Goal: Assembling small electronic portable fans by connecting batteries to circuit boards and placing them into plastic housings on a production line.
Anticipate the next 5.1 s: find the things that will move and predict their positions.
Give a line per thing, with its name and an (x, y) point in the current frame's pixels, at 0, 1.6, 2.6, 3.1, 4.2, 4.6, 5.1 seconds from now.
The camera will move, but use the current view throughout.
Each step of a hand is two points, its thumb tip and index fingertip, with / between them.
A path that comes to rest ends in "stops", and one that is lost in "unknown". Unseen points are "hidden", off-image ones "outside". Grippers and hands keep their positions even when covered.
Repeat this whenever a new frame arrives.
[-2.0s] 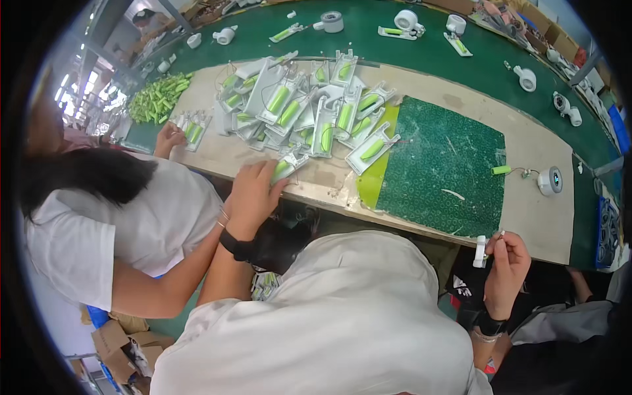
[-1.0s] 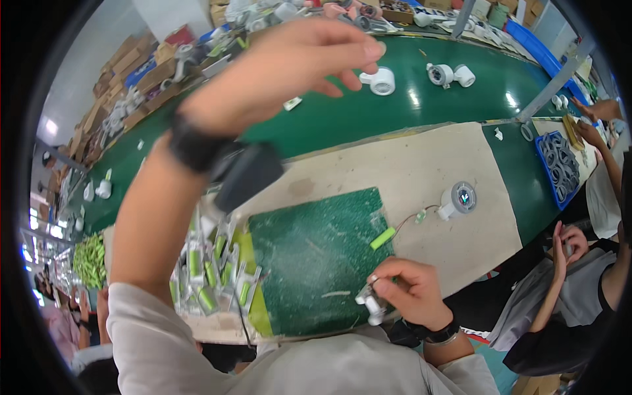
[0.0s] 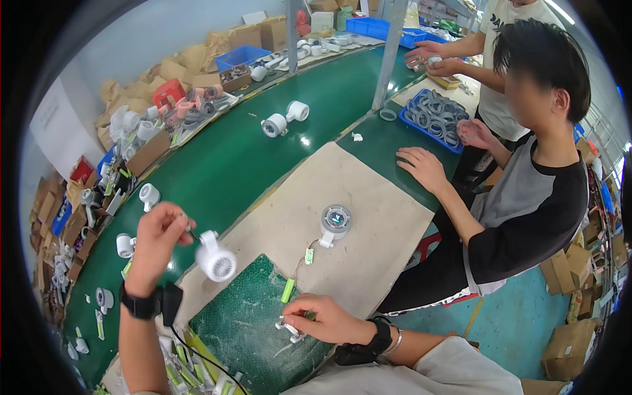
white fan head with circuit board: (216, 261) (282, 336) (285, 330) (282, 342) outside (260, 381) (219, 282)
white housing with green battery: (290, 330) (293, 342) (301, 359) (301, 346) (224, 391) (215, 355) (196, 272)
left hand: (186, 219)/(184, 218) (270, 339)/(271, 332) (277, 341)/(274, 332) (265, 348)/(261, 330) outside outside/(161, 392) (160, 280)/(165, 264)
right hand: (288, 321)/(284, 319) (285, 335)/(285, 336) (292, 343)/(283, 341) (276, 325)/(273, 318) outside/(268, 392) (279, 394)/(273, 376) (225, 310)/(218, 254)

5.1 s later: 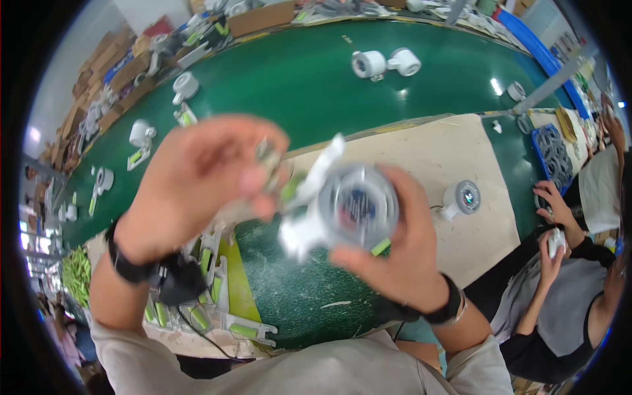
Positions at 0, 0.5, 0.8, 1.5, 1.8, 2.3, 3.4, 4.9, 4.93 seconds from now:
white fan head with circuit board: (351, 208) (235, 103) (217, 99) stops
white fan head with circuit board: (368, 65) (368, 65) (368, 65) (368, 65) (368, 65) (329, 159) (340, 248) (336, 285) (335, 288)
white housing with green battery: (314, 176) (232, 106) (216, 93) stops
white housing with green battery: hidden (200, 257) (205, 255) (324, 268) (334, 266) (368, 239) (337, 278) (336, 232) (336, 231)
left hand: (265, 170)/(275, 143) (216, 76)/(217, 82) (200, 76)/(200, 78) (312, 57)/(307, 57) (323, 41)/(321, 46) (341, 100)/(347, 92) (344, 256)/(349, 245) (296, 243)/(302, 193) (294, 244)/(300, 193)
right hand: (335, 250)/(371, 168) (263, 229)/(258, 216) (230, 256)/(216, 252) (344, 260)/(344, 253) (352, 270)/(349, 265) (393, 221)/(393, 218) (357, 267)/(357, 263) (352, 297)/(340, 244) (357, 298)/(338, 248)

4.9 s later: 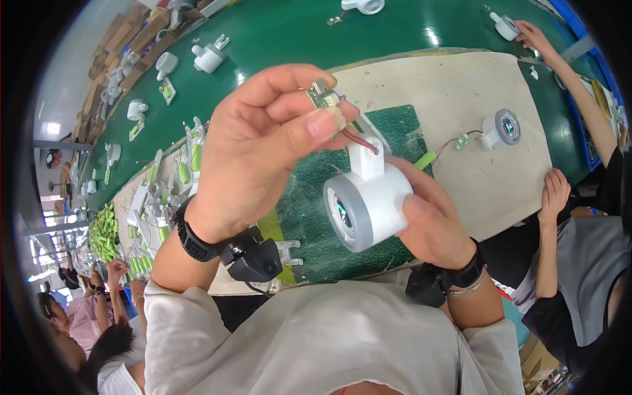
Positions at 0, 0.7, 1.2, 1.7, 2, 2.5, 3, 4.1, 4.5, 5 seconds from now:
white fan head with circuit board: (366, 203) (361, 297) (284, 114) (252, 18) (201, 56) stops
white fan head with circuit board: (367, 5) (367, 5) (367, 5) (367, 5) (295, 5) (227, 141) (319, 126) (341, 221) (347, 217) (342, 221)
white housing with green battery: (286, 253) (286, 253) (286, 253) (286, 253) (286, 253) (286, 253) (264, 254) (363, 194) (388, 210) (355, 240)
white housing with green battery: (367, 131) (326, 159) (288, 57) (216, 22) (197, 82) stops
left hand: (318, 113)/(326, 71) (242, 135)/(255, 62) (246, 16)/(257, 11) (247, 2)/outside (307, 34)/(300, 30) (285, 27)/(290, 24) (297, 44)/(297, 48) (341, 196)/(347, 173) (345, 202)/(349, 185) (345, 198)/(348, 184)
right hand: (391, 203)/(370, 153) (410, 224)/(317, 246) (338, 71)/(267, 113) (353, 80)/(330, 105) (362, 112)/(343, 126) (309, 233)/(300, 229) (311, 262)/(298, 264) (365, 191)/(366, 184) (365, 198)/(371, 195) (358, 211)/(359, 200)

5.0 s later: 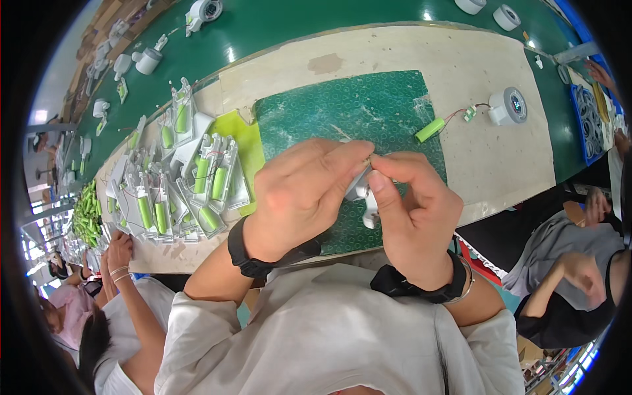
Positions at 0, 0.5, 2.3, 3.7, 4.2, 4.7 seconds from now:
white fan head with circuit board: (357, 184) (354, 224) (398, 158) (193, 1) stops
white housing with green battery: (371, 207) (392, 206) hidden (168, 23) stops
white housing with green battery: hidden hidden hidden (221, 190) (239, 177) (337, 163)
left hand: (358, 160)/(363, 143) (371, 208)/(382, 172) unknown
right hand: (372, 176)/(375, 163) (394, 183)/(400, 163) (527, 298)/(586, 313) (387, 210)/(384, 184) (400, 230)/(399, 207) (362, 173)/(365, 135)

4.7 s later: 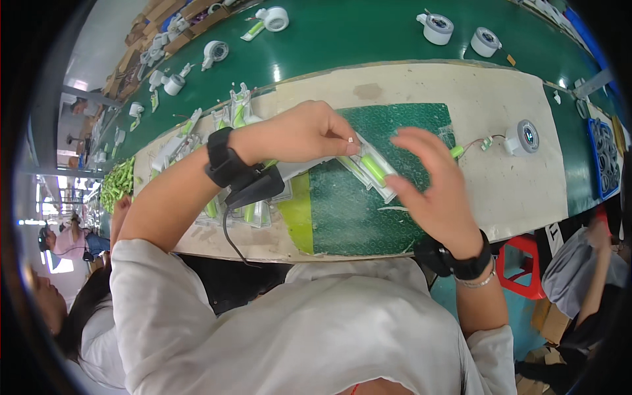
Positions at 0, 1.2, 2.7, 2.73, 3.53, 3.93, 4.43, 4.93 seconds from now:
white fan head with circuit board: (437, 29) (437, 29) (411, 38) (416, 40) (417, 160) (422, 157) (430, 154) (429, 154)
white housing with green battery: (371, 168) (437, 168) (421, 184) (428, 176) (443, 153) (442, 153) (445, 174) (427, 186)
left hand: (352, 150)/(352, 148) (389, 190)/(402, 147) (404, 10)/(407, 12) (412, 14)/(413, 15) (432, 127)/(440, 120) (434, 127)/(444, 119) (434, 139)/(450, 129) (421, 149)/(446, 139)
right hand: (391, 177)/(396, 146) (447, 162)/(450, 149) (429, 184)/(423, 178) (436, 182)/(430, 174) (445, 139)/(444, 133) (446, 142)/(448, 137) (445, 149)/(445, 146) (441, 160)/(443, 152)

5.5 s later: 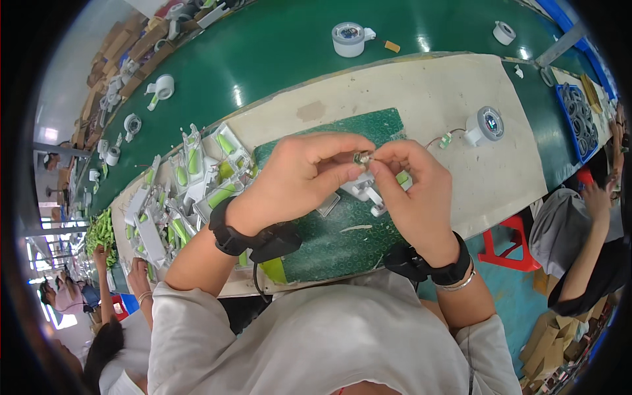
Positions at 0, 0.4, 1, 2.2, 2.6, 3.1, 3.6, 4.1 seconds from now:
white fan head with circuit board: (357, 186) (341, 178) (346, 223) (207, 208) (249, 57) (196, 61) stops
white fan head with circuit board: (350, 39) (350, 39) (350, 39) (350, 39) (350, 39) (320, 54) (378, 143) (385, 141)
white housing with green battery: (387, 193) (376, 135) (333, 115) (209, 102) (241, 31) (217, 40) (190, 52) (190, 52)
white housing with green battery: (327, 203) (327, 203) (327, 203) (327, 203) (327, 203) (327, 203) (305, 194) (327, 224)
left hand: (350, 166)/(366, 144) (320, 140)/(325, 99) (281, 99)/(289, 70) (124, 67)/(148, 40) (218, 30)/(220, 28) (280, 131)/(283, 112) (314, 157)/(312, 157) (345, 170)/(350, 164)
right hand: (373, 167)/(376, 153) (385, 181)/(385, 155) (392, 168)/(331, 195) (247, 98)/(228, 205) (281, 62)/(287, 69) (313, 71)/(298, 38) (387, 177)/(379, 142) (344, 174)/(338, 170)

